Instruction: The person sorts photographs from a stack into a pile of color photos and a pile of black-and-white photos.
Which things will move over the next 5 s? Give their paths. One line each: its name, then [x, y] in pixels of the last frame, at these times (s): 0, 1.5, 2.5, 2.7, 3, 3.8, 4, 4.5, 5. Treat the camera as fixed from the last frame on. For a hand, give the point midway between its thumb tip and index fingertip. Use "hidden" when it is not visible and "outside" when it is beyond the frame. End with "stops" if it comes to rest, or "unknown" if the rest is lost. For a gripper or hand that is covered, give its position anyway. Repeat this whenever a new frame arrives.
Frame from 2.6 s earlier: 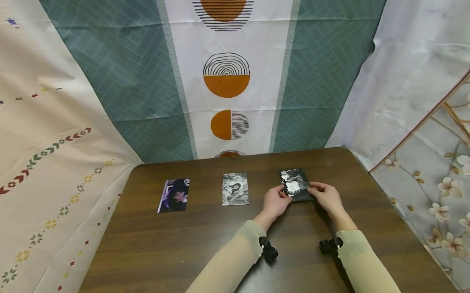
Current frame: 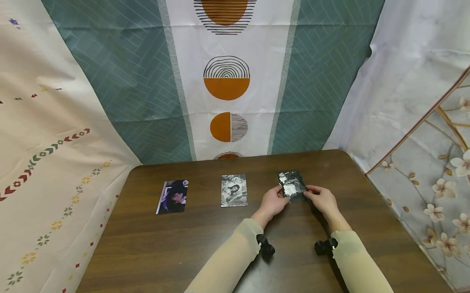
left hand: [284, 193] [229, 194] [220, 196] [220, 196] [221, 196] [219, 192] stops
right hand: [304, 190] [254, 193] [246, 192] [245, 192] [244, 192] [242, 189] stops

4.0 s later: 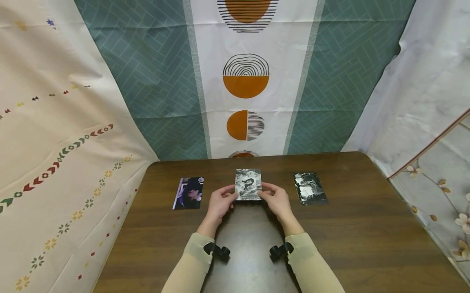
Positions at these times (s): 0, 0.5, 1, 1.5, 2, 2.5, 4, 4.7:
light black-and-white photo of a dark-haired figure: [248, 184] [249, 184] [250, 184] [261, 182] [278, 183] [296, 183] [311, 188] [310, 189]
left hand: [235, 190] [236, 191] [238, 190] [249, 190] [266, 191] [284, 192] [303, 201] [300, 204]
right hand: [257, 189] [258, 188] [259, 187] [272, 185] [289, 185] [306, 186] [322, 191] [321, 191]

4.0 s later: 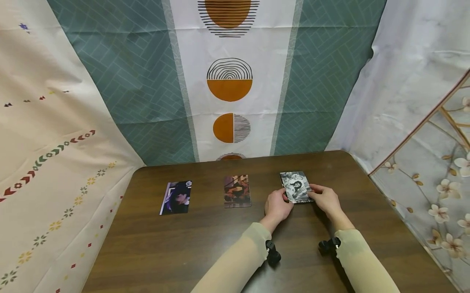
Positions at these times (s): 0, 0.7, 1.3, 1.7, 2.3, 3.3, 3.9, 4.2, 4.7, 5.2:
left hand: [289, 200] [287, 203] [286, 203] [286, 203] [286, 198] [284, 196] [275, 197] [266, 198] [251, 197] [234, 198]
right hand: [308, 190] [306, 190] [306, 190] [306, 190] [307, 190] [308, 189] [302, 184] [289, 184] [272, 186] [256, 189]

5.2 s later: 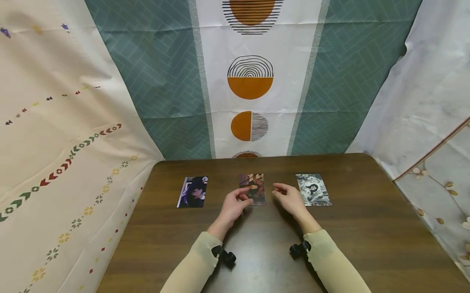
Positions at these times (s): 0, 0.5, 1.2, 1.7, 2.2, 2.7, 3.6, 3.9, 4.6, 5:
red and orange color photo: [253, 189] [251, 189] [252, 189] [251, 189] [251, 188] [252, 188] [250, 188] [248, 186] [233, 185] [220, 187]
left hand: [249, 196] [236, 194] [238, 194] [240, 195] [240, 195] [240, 194] [238, 193] [235, 192] [220, 192] [206, 193]
right hand: [272, 189] [262, 190] [263, 190] [262, 191] [262, 190] [262, 189] [261, 190] [259, 189] [244, 190] [229, 192]

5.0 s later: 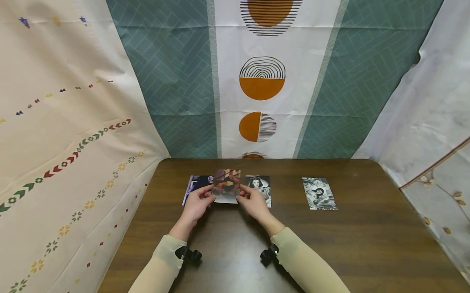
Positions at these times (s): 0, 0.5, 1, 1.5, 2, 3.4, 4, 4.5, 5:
red and orange color photo: [227, 186] [214, 187] [204, 188] [199, 189] stops
left hand: [212, 192] [199, 195] [189, 195] [184, 195] [184, 195] [204, 187] [239, 191] [243, 191] [244, 192]
right hand: [236, 192] [223, 194] [212, 194] [205, 195] [206, 197] [233, 189] [266, 188] [270, 192] [268, 192]

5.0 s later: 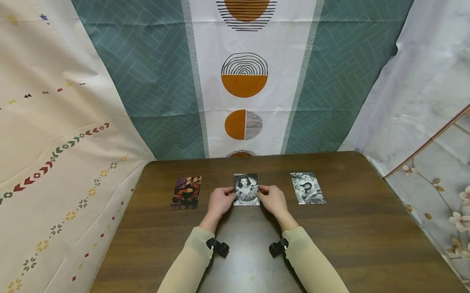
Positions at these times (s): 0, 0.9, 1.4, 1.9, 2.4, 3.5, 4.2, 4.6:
black-and-white portrait photo of a woman in a gown: [246, 189] [245, 190] [246, 189] [247, 188] [247, 187] [271, 184] [297, 185] [306, 186]
left hand: [232, 191] [232, 190] [233, 191] [232, 189] [234, 188] [259, 187] [284, 188] [293, 191]
right hand: [256, 190] [256, 190] [255, 190] [256, 188] [256, 186] [281, 183] [307, 184] [316, 185]

